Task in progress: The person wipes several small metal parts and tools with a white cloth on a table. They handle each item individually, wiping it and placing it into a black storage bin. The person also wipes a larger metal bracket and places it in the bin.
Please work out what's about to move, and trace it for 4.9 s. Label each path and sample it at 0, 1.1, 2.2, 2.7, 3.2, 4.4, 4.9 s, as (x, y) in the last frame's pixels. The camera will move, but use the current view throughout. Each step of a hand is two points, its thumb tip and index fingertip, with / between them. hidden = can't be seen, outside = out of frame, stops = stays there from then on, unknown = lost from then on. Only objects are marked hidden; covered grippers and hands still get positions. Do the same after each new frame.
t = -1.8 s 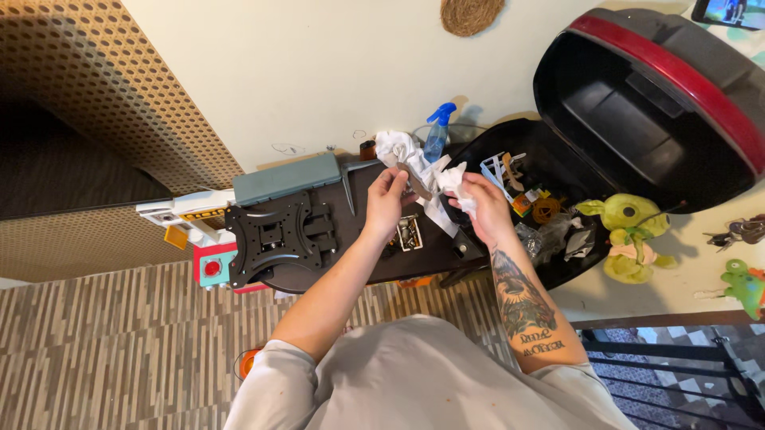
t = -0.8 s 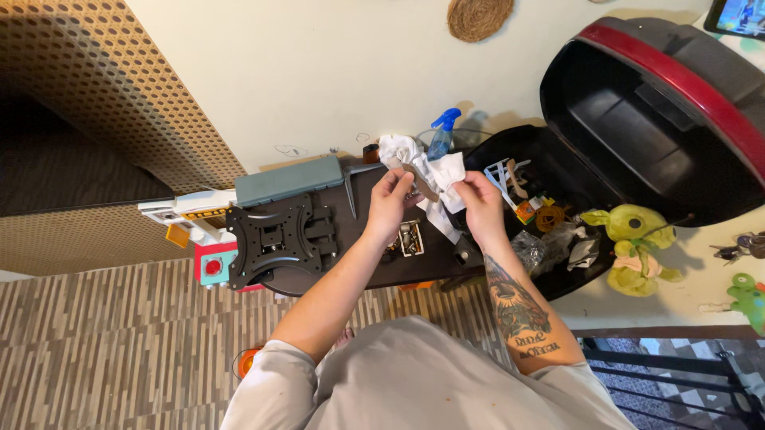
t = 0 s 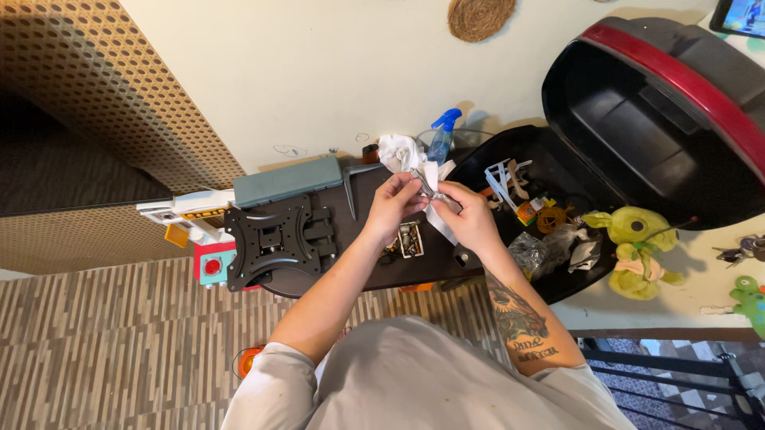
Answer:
small white wiping cloth: (435, 198) (446, 183) (457, 176) (446, 192) (445, 198) (451, 201) (466, 184)
left hand: (415, 182)/(418, 181) (420, 184)/(420, 179) (422, 182)/(424, 178) (426, 186)/(429, 187) (425, 190)/(421, 184) (437, 196)/(437, 189) (428, 190)/(428, 179)
right hand: (436, 202)/(436, 184) (450, 185)/(448, 174) (473, 175)/(473, 170) (454, 190)/(455, 183) (452, 188)/(453, 188) (452, 182)/(453, 187) (483, 170)/(478, 167)

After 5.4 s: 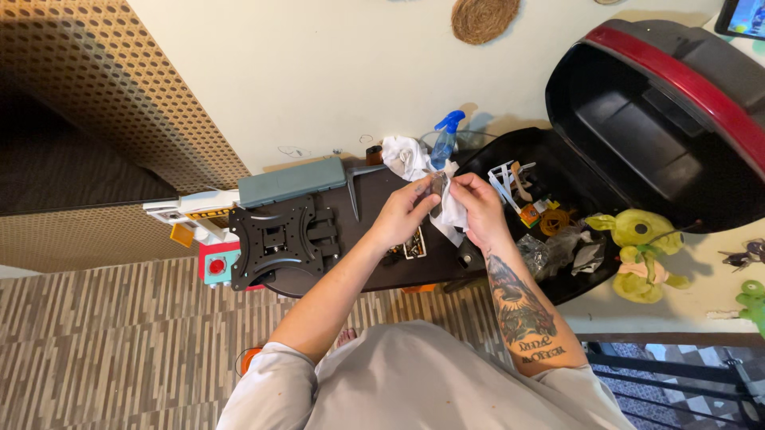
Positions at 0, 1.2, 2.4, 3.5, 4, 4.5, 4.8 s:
small white wiping cloth: (451, 205) (445, 210) (491, 204) (466, 198) (444, 218) (440, 204) (437, 206)
small folding metal tool: (436, 191) (432, 188) (467, 216) (441, 201) (430, 193) (427, 182) (424, 180)
left hand: (436, 199)/(438, 175) (417, 188)/(417, 163) (454, 214)/(455, 197) (437, 195)/(435, 187) (435, 196)/(434, 189) (411, 179)/(411, 173) (416, 177)/(414, 169)
right hand: (454, 185)/(452, 185) (467, 184)/(443, 183) (513, 191)/(510, 182) (481, 204)/(481, 192) (443, 204)/(445, 185) (449, 186)/(449, 184) (447, 187)/(446, 188)

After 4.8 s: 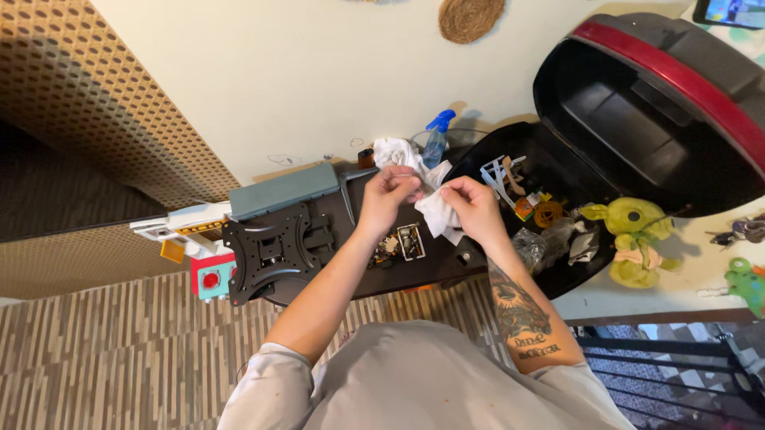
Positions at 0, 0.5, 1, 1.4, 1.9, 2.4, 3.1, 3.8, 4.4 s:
small white wiping cloth: (435, 210) (441, 221) (441, 231) (443, 235) (441, 211) (429, 217) (446, 204) (431, 219) (429, 213)
small folding metal tool: (421, 185) (433, 190) (437, 197) (434, 201) (431, 192) (427, 192) (428, 196) (423, 206) (423, 196)
left hand: (412, 183)/(410, 175) (433, 199)/(437, 190) (435, 207)/(433, 191) (433, 212)/(429, 196) (430, 205)/(433, 190) (427, 203)/(430, 193) (430, 212)/(429, 197) (434, 220)/(421, 175) (417, 197)/(425, 192)
right hand: (444, 192)/(443, 192) (446, 202)/(448, 203) (445, 211)/(453, 199) (441, 215)/(447, 199) (447, 195)/(446, 176) (433, 211)/(440, 186) (460, 195)/(460, 190) (441, 205)/(437, 197) (439, 208)/(434, 198)

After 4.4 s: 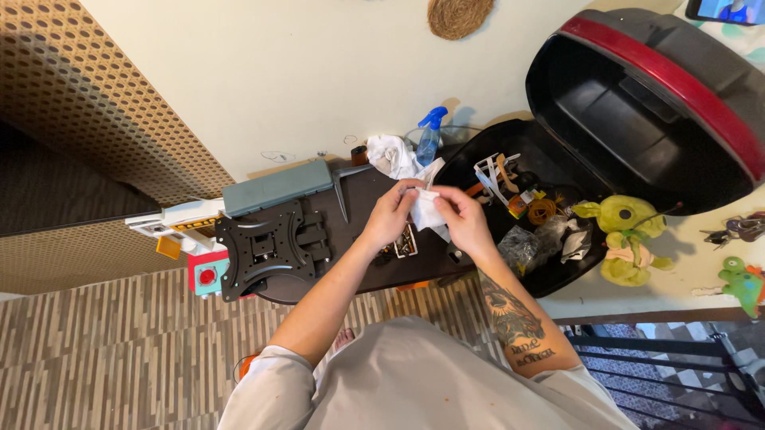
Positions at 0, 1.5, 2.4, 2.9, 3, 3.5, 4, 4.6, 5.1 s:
small white wiping cloth: (427, 208) (417, 199) (402, 207) (396, 213) (397, 212) (436, 230) (475, 223) (506, 220) (509, 206)
small folding metal tool: (421, 190) hidden (397, 201) (382, 201) (386, 201) (397, 202) (444, 209) (508, 195) (502, 183)
left hand: (415, 191)/(423, 186) (402, 190)/(406, 181) (394, 204)/(397, 192) (365, 194)/(367, 191) (369, 196)/(370, 195) (377, 196)/(375, 196) (420, 210)/(421, 207) (497, 216)/(489, 210) (524, 246)/(498, 225)
right hand: (436, 203)/(432, 192) (429, 196)/(422, 192) (402, 214)/(405, 198) (403, 214)/(407, 200) (402, 214)/(405, 200) (435, 227)/(440, 232) (468, 239)/(469, 208) (506, 199)/(503, 199) (504, 189)/(499, 185)

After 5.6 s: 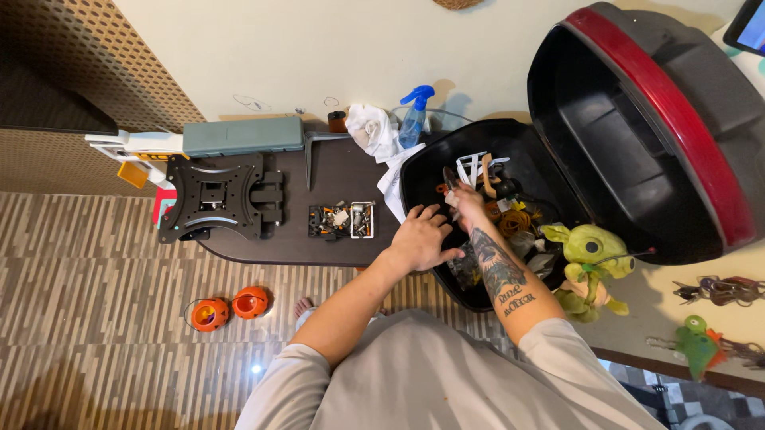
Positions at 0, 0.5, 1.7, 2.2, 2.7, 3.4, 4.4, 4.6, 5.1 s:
small white wiping cloth: (452, 201) (453, 208) (349, 167) (351, 172) (350, 171) (349, 172) (359, 159) (378, 155) (388, 182)
small folding metal tool: (449, 180) (454, 183) (420, 185) (420, 185) (420, 185) (420, 185) hidden hidden hidden
grey L-shaped metal bracket: (287, 143) (287, 143) (287, 143) (287, 143) (289, 149) (289, 148) (331, 138) (351, 148) (342, 151)
left hand: (461, 255)/(447, 229) (462, 257)/(450, 226) (308, 184)/(298, 182) (298, 192)/(289, 177) (295, 187)/(295, 178) (304, 186)/(295, 175) (318, 156)/(311, 158) (336, 150)/(329, 152) (359, 164)/(363, 152)
right hand: (453, 185)/(452, 174) (454, 194)/(466, 180) (353, 178)/(350, 154) (353, 179)/(352, 160) (351, 178)/(351, 158) (350, 178)/(350, 159) (362, 158)/(369, 151) (382, 158)/(391, 152) (385, 176)/(390, 170)

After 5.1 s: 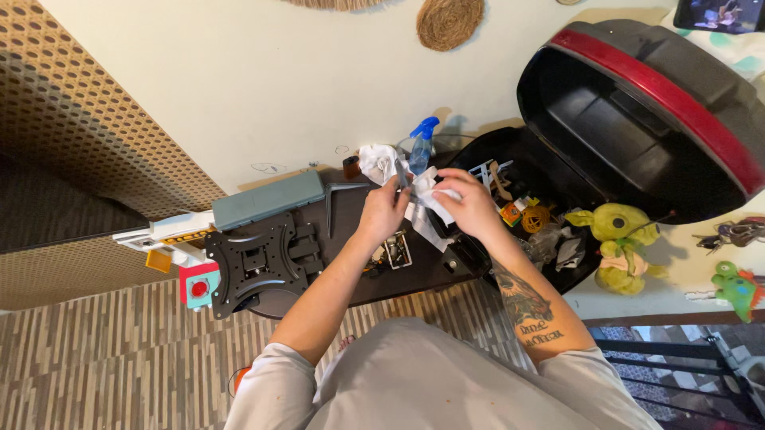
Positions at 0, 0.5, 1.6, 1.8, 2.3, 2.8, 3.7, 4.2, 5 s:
small white wiping cloth: (440, 201) (452, 185) (541, 154) (611, 144) (744, 172) (716, 172) (618, 174) (558, 170) (571, 131)
grey L-shaped metal bracket: (403, 182) (418, 208) (510, 146) (559, 131) (692, 146) (705, 143) (606, 133) (586, 141) (500, 142)
left hand: (408, 190)/(408, 179) (415, 194)/(410, 186) (506, 148)/(510, 127) (551, 131)/(558, 103) (666, 156)/(694, 125) (672, 161)/(703, 130) (583, 132)/(609, 112) (556, 145)/(568, 122) (483, 147)/(494, 135)
right hand: (436, 196)/(438, 189) (460, 173)/(469, 175) (536, 178)/(539, 169) (595, 172)/(602, 161) (716, 202)/(729, 184) (704, 181)/(719, 160) (626, 173)/(636, 158) (563, 156)/(578, 145) (589, 130)/(607, 125)

